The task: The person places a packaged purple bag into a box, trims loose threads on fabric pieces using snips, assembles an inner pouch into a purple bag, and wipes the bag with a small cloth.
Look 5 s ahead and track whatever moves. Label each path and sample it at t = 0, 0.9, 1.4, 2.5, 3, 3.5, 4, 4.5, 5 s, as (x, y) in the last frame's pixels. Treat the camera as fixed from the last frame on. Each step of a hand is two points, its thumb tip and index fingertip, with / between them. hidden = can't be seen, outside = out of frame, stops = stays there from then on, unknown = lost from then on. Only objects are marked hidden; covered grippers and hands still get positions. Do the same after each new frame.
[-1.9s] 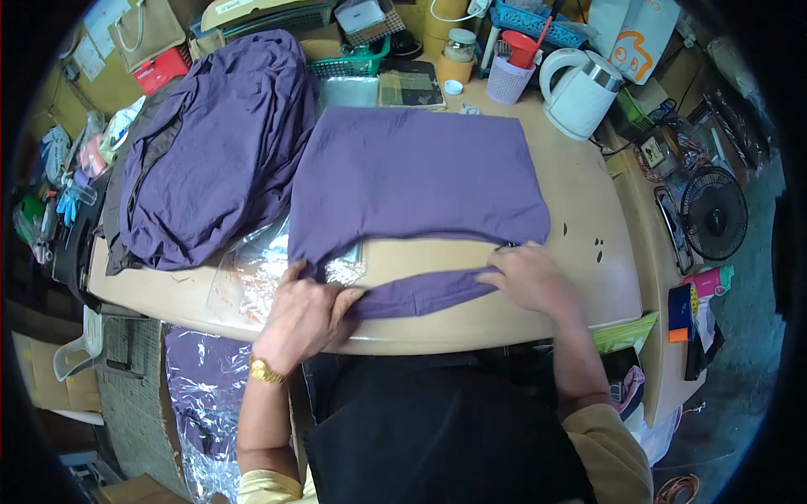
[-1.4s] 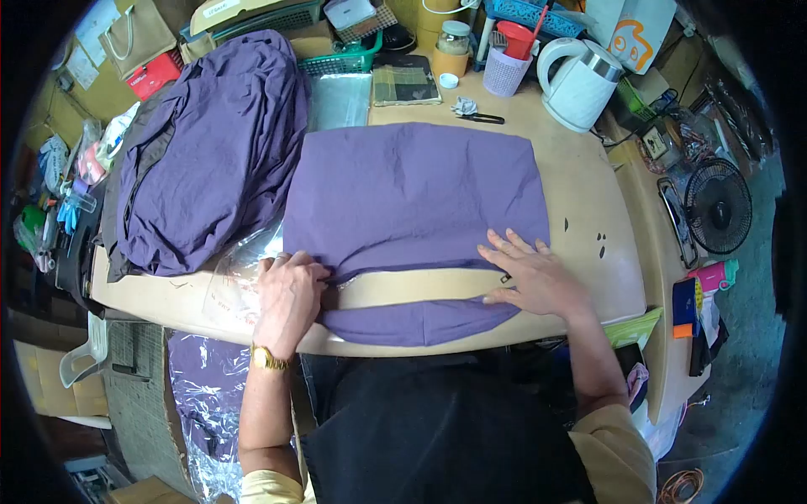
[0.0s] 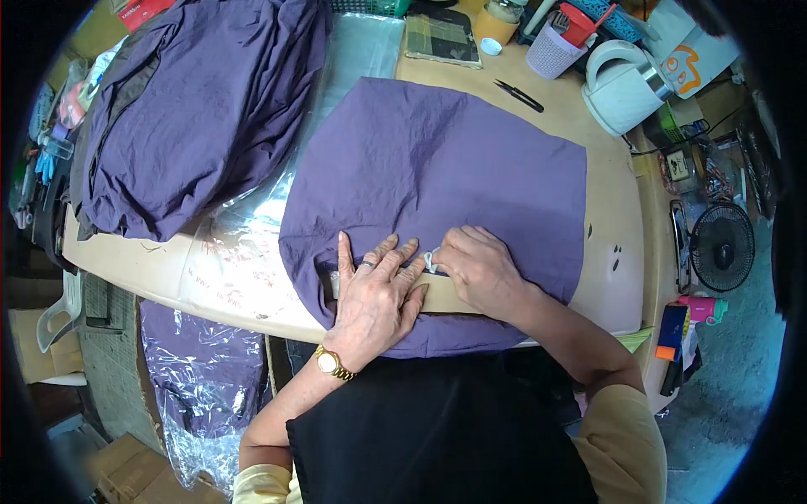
small white wiping cloth: (431, 261) (487, 44) (465, 96) (445, 275) (420, 274) (492, 240) (450, 271) (429, 267) (432, 269)
left hand: (418, 286)/(423, 256) (422, 281)/(428, 243) (416, 286)/(420, 262) (406, 281)/(416, 266) (405, 279)/(412, 265) (416, 250)/(410, 249) (420, 235)/(407, 233) stops
right hand: (448, 263)/(444, 261) (493, 31)/(496, 33) (477, 90)/(478, 90) (461, 270)/(456, 272) (441, 274)/(434, 272) (494, 231)/(489, 230) (461, 271)/(461, 268) (440, 261)/(442, 262) (446, 262)/(446, 264)

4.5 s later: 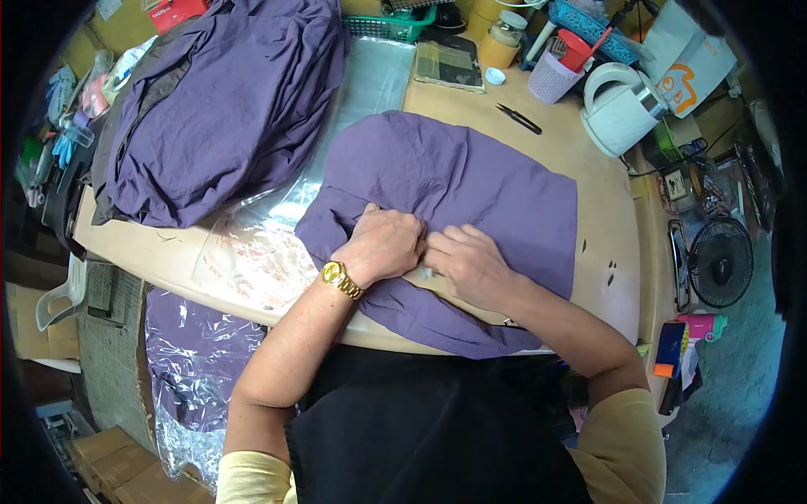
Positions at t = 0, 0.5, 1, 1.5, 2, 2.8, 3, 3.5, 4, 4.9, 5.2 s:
purple zippered shoulder bag: (444, 214) (444, 215) (442, 215) (431, 213) (451, 210) (455, 213) (457, 207) (478, 187) (475, 185) (441, 147) (434, 124)
small white wiping cloth: (426, 270) (429, 271) (444, 278) (474, 271) (443, 261) (437, 274) (445, 255) (472, 221) (405, 231) (450, 188) (439, 180)
left hand: (420, 242)/(406, 240) (420, 242)/(408, 240) (423, 243)/(408, 241) (413, 250)/(399, 248) (422, 242)/(409, 244) (409, 270)/(412, 266) (374, 264)/(380, 261) (368, 275)/(370, 253) (369, 279)/(369, 239) (461, 333)/(472, 314) (463, 285)/(452, 271)
right hand: (437, 265)/(439, 265) (442, 266)/(442, 267) (459, 273)/(457, 273) (482, 266)/(484, 265) (458, 257)/(457, 257) (455, 280)/(452, 272) (455, 257)/(454, 253) (482, 219)/(483, 215) (418, 232)/(418, 230) (454, 191)/(451, 188) (434, 168)/(433, 167)

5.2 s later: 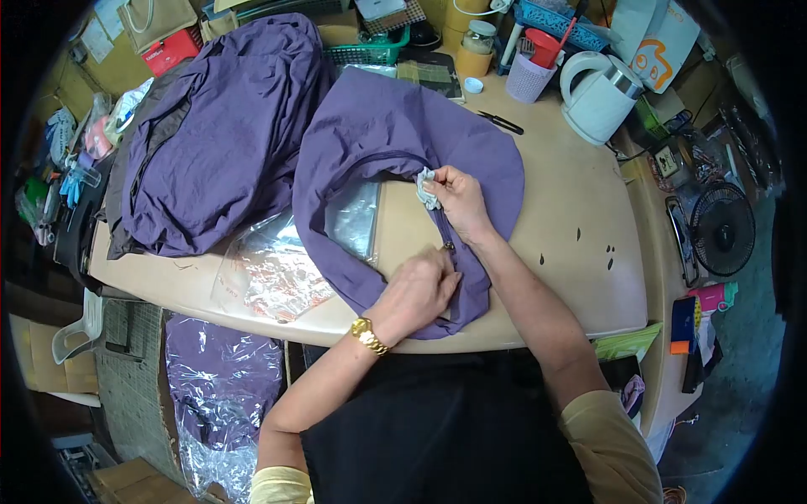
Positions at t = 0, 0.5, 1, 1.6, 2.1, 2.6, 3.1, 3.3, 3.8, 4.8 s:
purple zippered shoulder bag: (416, 139) (412, 141) (407, 143) (411, 146) (430, 163) (438, 207) (447, 208) (447, 215) (510, 31) (439, 211)
small white wiping cloth: (427, 189) (466, 220) (443, 268) (456, 261) (480, 95) stops
left hand: (459, 282)/(448, 271) (459, 277)/(449, 227) (458, 281)/(451, 231) (461, 285)/(457, 232) (399, 237)/(391, 201) (325, 246)/(297, 210) (310, 146)/(295, 175) (317, 122)/(316, 147) (203, 71)/(225, 41) (310, 207)/(310, 213)
right hand: (422, 178)/(421, 178) (466, 215)/(466, 215) (452, 263)/(451, 263) (468, 254)/(468, 258) (482, 130)/(498, 124) (561, 202)/(564, 189) (549, 122)/(551, 137) (566, 137)/(565, 139) (682, 109)/(680, 97) (586, 209)/(587, 205)

